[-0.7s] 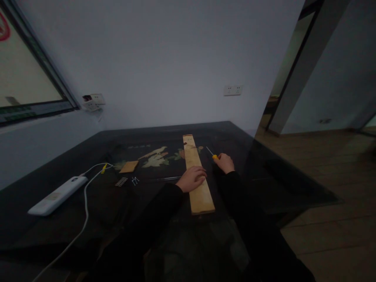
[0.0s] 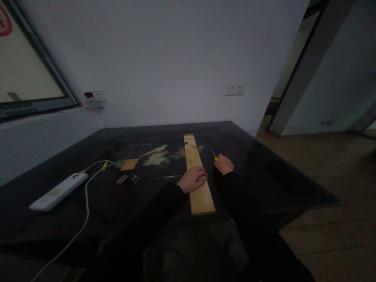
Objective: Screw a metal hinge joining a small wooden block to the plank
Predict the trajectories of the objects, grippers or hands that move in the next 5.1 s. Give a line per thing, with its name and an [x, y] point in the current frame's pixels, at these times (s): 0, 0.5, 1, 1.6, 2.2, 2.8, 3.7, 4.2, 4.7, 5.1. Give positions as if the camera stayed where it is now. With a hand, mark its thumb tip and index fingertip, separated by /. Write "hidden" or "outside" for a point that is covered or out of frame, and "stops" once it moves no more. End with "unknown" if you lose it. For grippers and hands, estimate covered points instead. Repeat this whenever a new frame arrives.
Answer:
small square wooden block: [130, 164] [130, 164] [131, 163] [165, 155] [177, 151] [174, 153] stops
bunch of small screws: [136, 179] [136, 179] [136, 179] [136, 179] [136, 179] [134, 178] [167, 173] [176, 173] stops
metal hinge: [122, 179] [122, 179] [122, 179] [122, 179] [122, 179] [122, 179] [122, 179] [122, 179] [121, 178] [132, 179]
left hand: [204, 180]/[208, 179] [191, 165]/[196, 163] [136, 167]/[131, 161] [164, 160]/[163, 152] [175, 153]/[174, 147] [132, 181]/[134, 173] [163, 174]/[169, 172] [173, 175]/[179, 172] [119, 178]/[119, 177] [133, 179]/[130, 180]
right hand: [216, 162]/[218, 159] [216, 160]/[219, 158] [214, 154]/[216, 151] [193, 168]/[194, 159] [192, 172]/[192, 164] [192, 173]/[192, 166] [195, 176]/[195, 169] [196, 174]/[198, 172] stops

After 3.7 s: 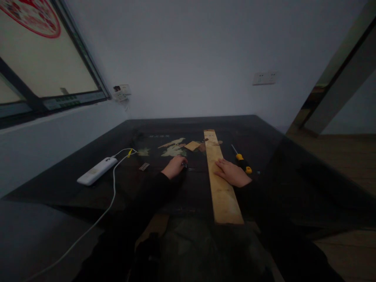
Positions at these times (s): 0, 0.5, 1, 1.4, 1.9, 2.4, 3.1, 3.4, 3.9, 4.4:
bunch of small screws: [185, 165] [195, 166] stops
metal hinge: [144, 167] [144, 167] [144, 166] [153, 167] [200, 182] [201, 182] [203, 181] [203, 181] [200, 180] [200, 176]
left hand: [182, 166]/[187, 164] [192, 168]/[197, 165] [142, 165]/[142, 164] [154, 168]/[151, 168] [201, 182]/[200, 179] [198, 175]/[195, 172] [202, 183]/[200, 180] stops
right hand: [215, 172]/[214, 164] [216, 169]/[217, 168] [215, 168]/[216, 167] [216, 168]/[216, 166] [217, 167]/[217, 165] [220, 163]/[219, 163] [220, 161]/[218, 162] [219, 162]/[217, 163] [204, 183]/[204, 175] [202, 183]/[203, 177]

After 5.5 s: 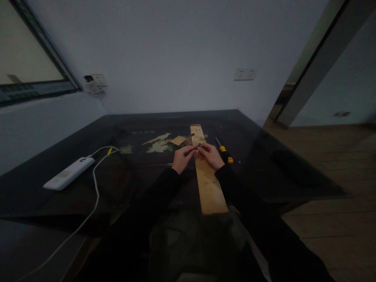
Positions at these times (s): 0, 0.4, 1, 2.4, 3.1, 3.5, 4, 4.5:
metal hinge: [197, 146] [197, 147] [198, 147] [199, 148] [182, 145] [178, 145] [176, 144] [199, 152]
left hand: [195, 151]/[197, 147] [197, 151]/[198, 147] [198, 150]/[197, 145] [198, 151]/[197, 145] [183, 145]/[182, 146] [178, 144]/[176, 147] [177, 142]/[176, 144] [201, 151]/[200, 153]
right hand: [196, 148]/[198, 151] [197, 148]/[199, 151] [197, 149]/[199, 150] [201, 148]/[200, 152] [193, 152]/[195, 154] [180, 156]/[182, 154] [184, 151]/[185, 150] [206, 146]/[205, 150]

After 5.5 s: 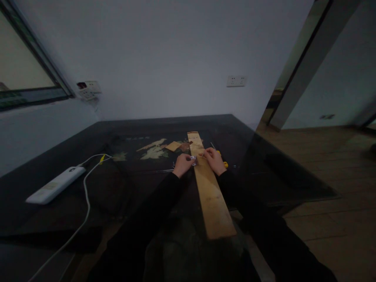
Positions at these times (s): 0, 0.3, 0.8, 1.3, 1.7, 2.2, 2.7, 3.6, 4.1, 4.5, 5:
right hand: [204, 151]/[204, 153] [200, 157]/[201, 159] [199, 160]/[198, 160] [199, 159]/[199, 161] [206, 156]/[206, 158] [207, 155]/[206, 157] [202, 152]/[202, 155] [195, 156]/[194, 157] [194, 157]/[194, 157] [197, 155]/[197, 153] [219, 163]/[221, 153]

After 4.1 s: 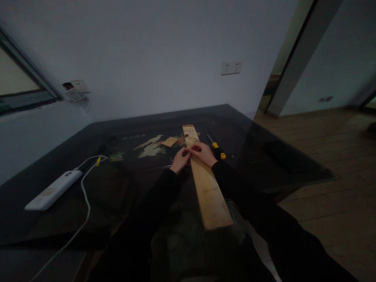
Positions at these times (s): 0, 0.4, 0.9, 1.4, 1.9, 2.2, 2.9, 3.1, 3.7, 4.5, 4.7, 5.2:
yellow and black screwdriver: [216, 146] [216, 146] [215, 146] [215, 135] [217, 134] [213, 136] [212, 135] [205, 132] [192, 130] stops
right hand: [190, 150]/[190, 151] [192, 149]/[192, 147] [216, 155]/[217, 144] [218, 140]/[220, 133] [229, 124]/[228, 126] [224, 125]/[224, 126] [222, 124]/[223, 124] [211, 120]/[213, 119] [189, 122]/[190, 114] [191, 125]/[188, 116] [191, 126]/[188, 118] [193, 124]/[189, 114]

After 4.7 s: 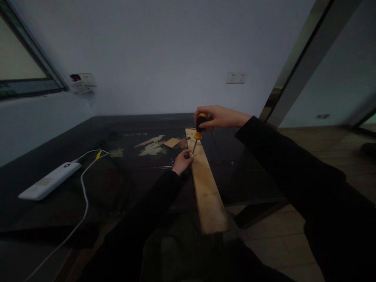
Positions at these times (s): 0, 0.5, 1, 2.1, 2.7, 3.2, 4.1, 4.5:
right hand: [200, 130]/[198, 122] [201, 128]/[199, 118] [200, 130]/[196, 122] [200, 123]/[199, 121] [204, 125]/[200, 122] [200, 123]/[202, 122] [196, 118]/[204, 120] [201, 122]/[200, 120]

